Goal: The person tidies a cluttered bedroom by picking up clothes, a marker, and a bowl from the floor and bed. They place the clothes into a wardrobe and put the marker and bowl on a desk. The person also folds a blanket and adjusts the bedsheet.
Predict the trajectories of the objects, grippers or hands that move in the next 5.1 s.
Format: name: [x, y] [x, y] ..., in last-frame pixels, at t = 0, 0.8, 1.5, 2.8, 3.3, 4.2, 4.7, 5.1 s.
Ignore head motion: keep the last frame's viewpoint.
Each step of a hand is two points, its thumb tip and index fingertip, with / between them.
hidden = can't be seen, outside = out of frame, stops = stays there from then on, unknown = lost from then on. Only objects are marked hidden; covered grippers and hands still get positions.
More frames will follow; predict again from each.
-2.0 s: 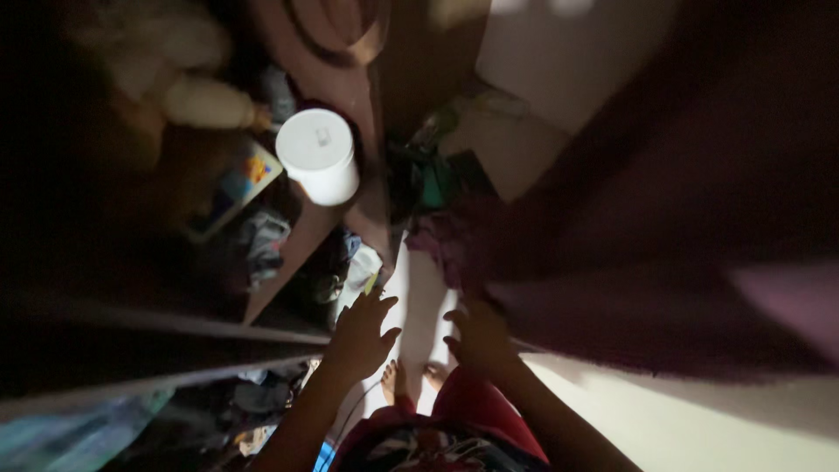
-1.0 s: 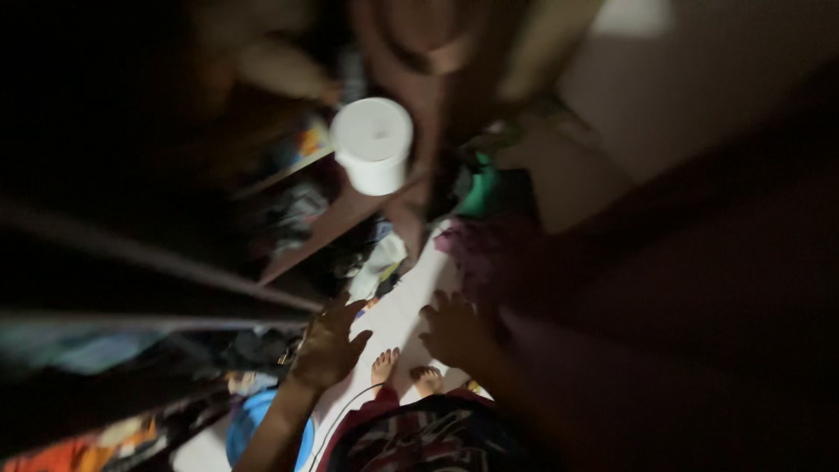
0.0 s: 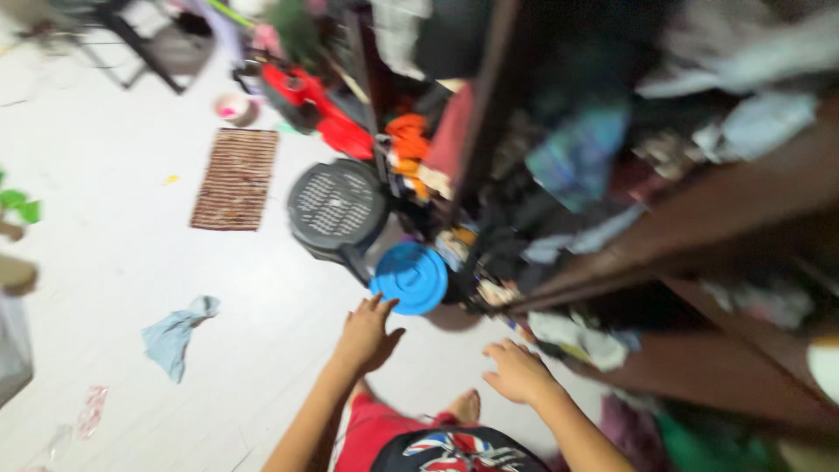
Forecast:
purple curtain: [632, 433] [632, 433] [632, 433] [632, 433] [632, 433] outside outside outside
left hand: [401, 333]/[395, 300] [142, 371]/[123, 347] outside outside outside outside outside outside
right hand: [486, 376]/[487, 353] [236, 293]/[229, 271] [95, 233]/[88, 226] outside outside outside outside outside

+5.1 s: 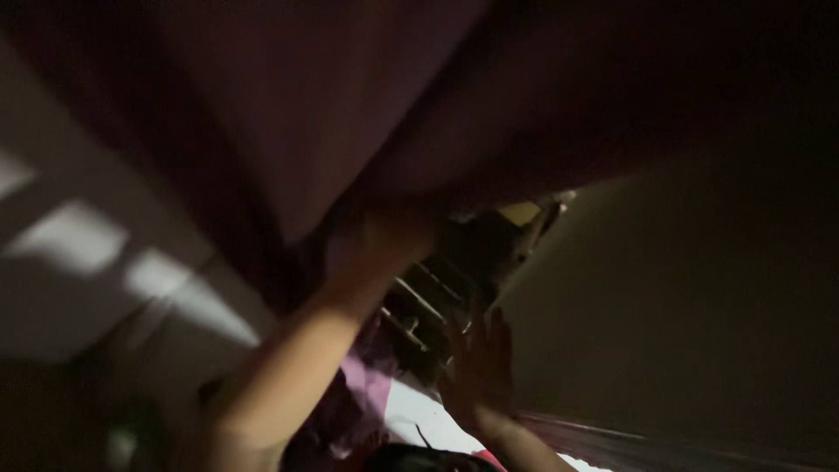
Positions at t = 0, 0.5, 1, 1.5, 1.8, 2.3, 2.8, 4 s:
purple curtain: [380, 111] [468, 168] [575, 190] [391, 307] [391, 307] hidden hidden hidden
left hand: [434, 234]/[418, 191] [442, 275]/[435, 236] [480, 301]/[470, 271] outside/[502, 465] outside outside outside outside
right hand: [443, 366]/[452, 308] [482, 419]/[508, 365] outside/[468, 463] outside outside outside outside outside

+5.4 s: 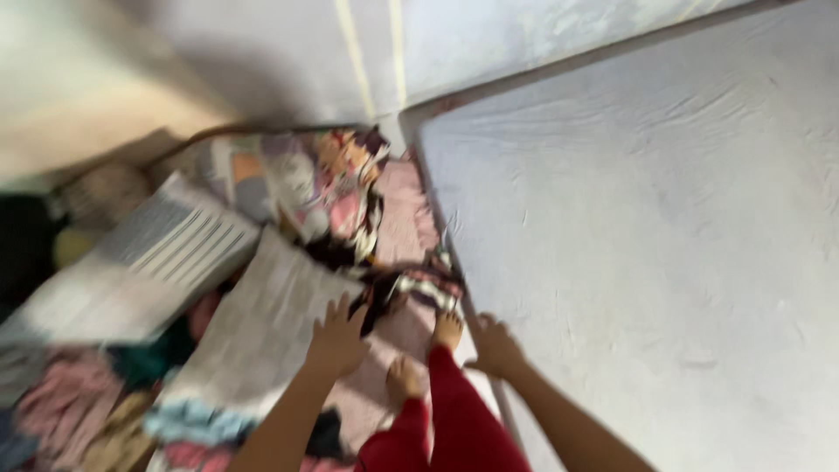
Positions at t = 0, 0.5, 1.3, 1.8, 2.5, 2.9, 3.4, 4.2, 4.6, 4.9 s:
pink cloth: [404, 207] [404, 207] [407, 205] [378, 202] [321, 272] [318, 309] [261, 423] outside outside outside
dark floral sheet: [400, 286] [400, 286] [391, 296] [372, 287] [315, 343] [324, 370] hidden hidden outside outside
left hand: [367, 347]/[362, 309] [384, 248]/[385, 231] [391, 224]/[390, 225] [326, 257]/[326, 258] [304, 261]/[287, 238] [273, 310]/[278, 276] [234, 394]/[292, 355] outside outside outside
right hand: [468, 373]/[472, 322] [438, 290]/[435, 263] [424, 310]/[435, 306] [396, 257]/[381, 271] [238, 406]/[255, 401] [305, 387]/[341, 347] [260, 431]/[301, 349] outside outside outside

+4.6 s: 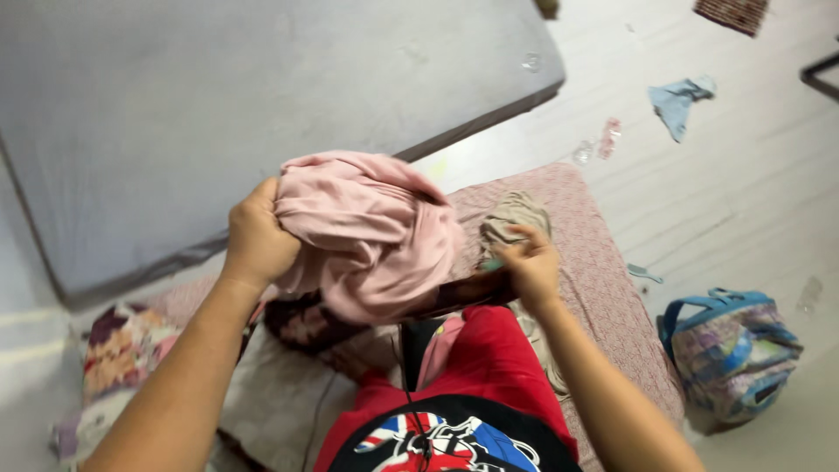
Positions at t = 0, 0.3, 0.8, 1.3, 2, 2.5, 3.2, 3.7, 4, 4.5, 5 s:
pink cloth: [367, 229] [482, 122] [781, 27] [705, 138] [726, 120] [757, 190] [780, 203] outside outside outside outside
dark floral sheet: [380, 321] [467, 305] [658, 319] [721, 199] outside [794, 218] [796, 204] outside outside outside outside
left hand: [316, 210]/[301, 188] [495, 76]/[488, 54] outside [715, 112]/[741, 98] [797, 148]/[785, 143] [826, 187]/[817, 185] [804, 190]/[787, 187] outside outside outside outside
right hand: [495, 248]/[508, 226] [695, 232]/[705, 233] [792, 289]/[795, 300] outside outside [788, 282]/[777, 285] [758, 194]/[756, 210] outside outside outside outside

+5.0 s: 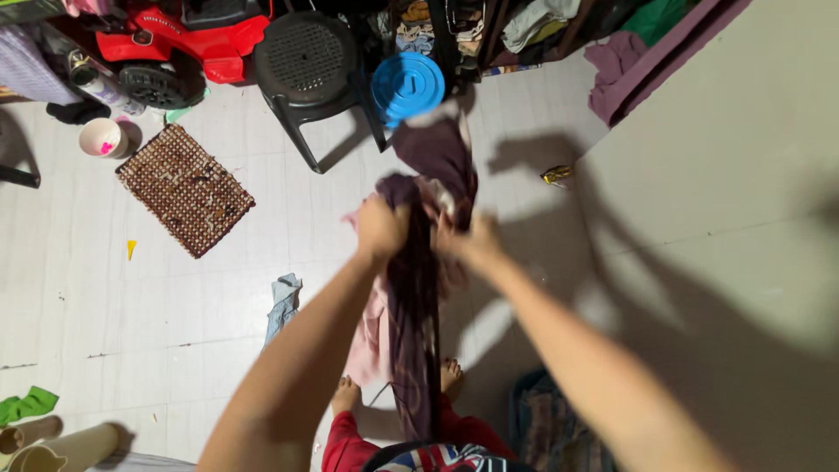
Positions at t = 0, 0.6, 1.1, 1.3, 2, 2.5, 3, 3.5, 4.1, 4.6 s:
pink cloth: [374, 321] [414, 244] [472, 138] [486, 116] [340, 66] outside [266, 17] [258, 99] stops
dark floral sheet: [419, 243] [488, 144] [523, 201] [528, 172] [393, 65] outside outside [303, 11] outside hidden
left hand: [406, 204]/[392, 209] [489, 192]/[469, 150] outside outside outside outside outside [299, 93]/[293, 107] [263, 155]/[253, 171] [294, 417]/[289, 438]
right hand: [432, 248]/[454, 230] [536, 55]/[538, 41] [497, 237]/[512, 219] [506, 200]/[538, 190] [412, 21]/[416, 11] outside outside [346, 26]/[338, 18] [257, 82]/[245, 74] [244, 318]/[238, 323]

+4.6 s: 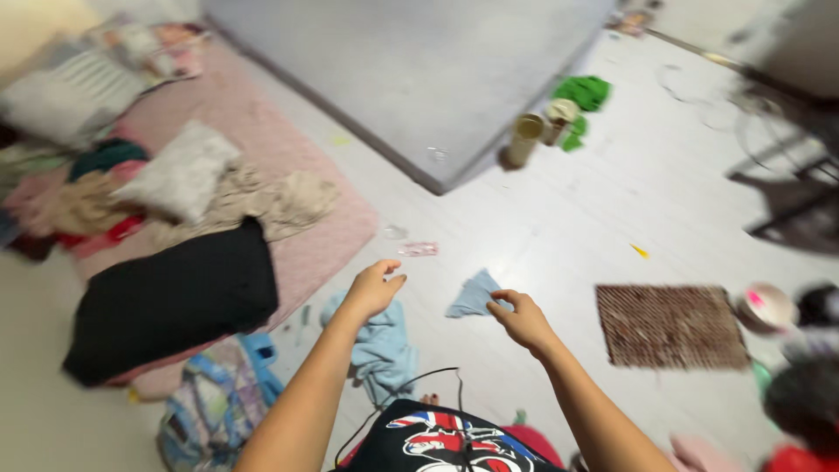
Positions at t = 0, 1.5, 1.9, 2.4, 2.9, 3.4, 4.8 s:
left hand: [404, 279]/[397, 264] [241, 45]/[237, 56] outside outside outside outside outside
right hand: [489, 305]/[493, 295] [311, 13]/[314, 14] outside outside outside outside outside

